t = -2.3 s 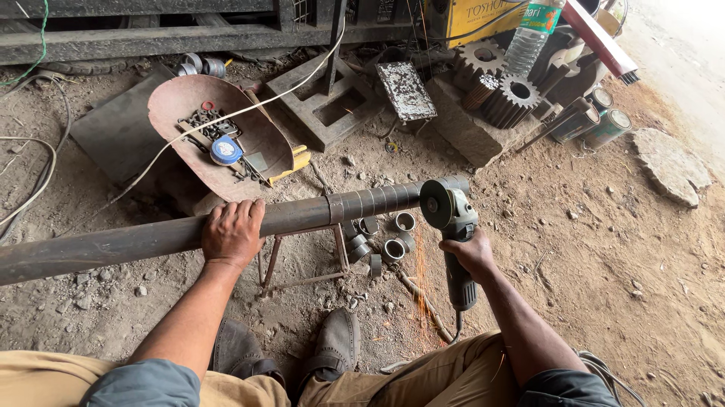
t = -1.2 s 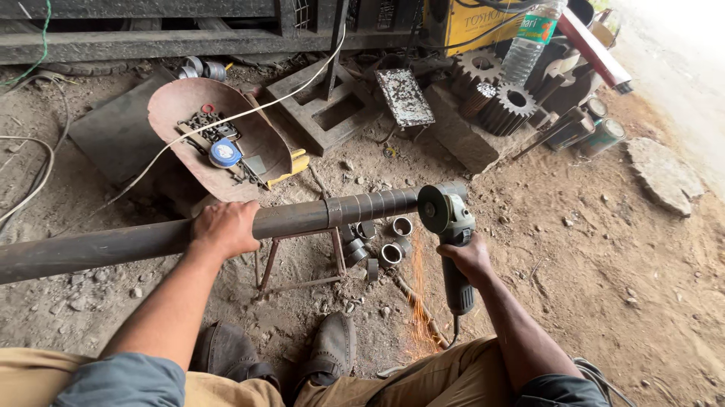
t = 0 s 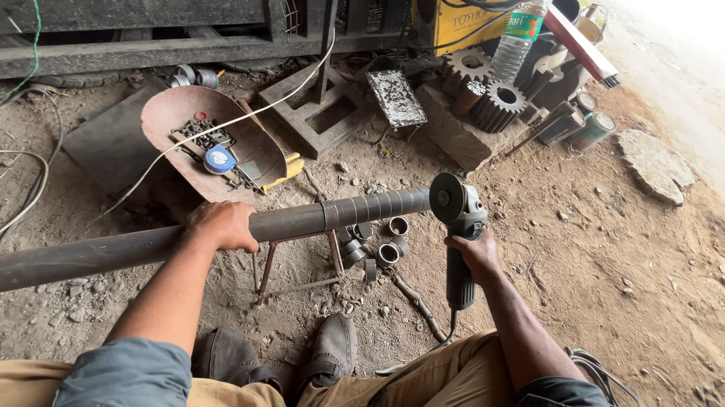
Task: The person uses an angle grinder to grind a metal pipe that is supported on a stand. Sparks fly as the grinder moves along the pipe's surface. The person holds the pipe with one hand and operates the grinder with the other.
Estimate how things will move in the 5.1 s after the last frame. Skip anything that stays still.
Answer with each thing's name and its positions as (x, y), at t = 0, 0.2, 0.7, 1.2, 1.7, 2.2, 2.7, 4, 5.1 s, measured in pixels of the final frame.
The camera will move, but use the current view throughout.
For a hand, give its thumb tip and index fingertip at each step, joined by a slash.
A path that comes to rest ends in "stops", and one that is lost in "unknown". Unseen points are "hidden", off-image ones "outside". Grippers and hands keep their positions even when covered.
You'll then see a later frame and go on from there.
angle grinder: (462, 225) (462, 225) (453, 229) (443, 235) stops
right hand: (447, 243)/(461, 234) (447, 241)/(461, 233) (440, 247)/(450, 237) (430, 253)/(441, 244) stops

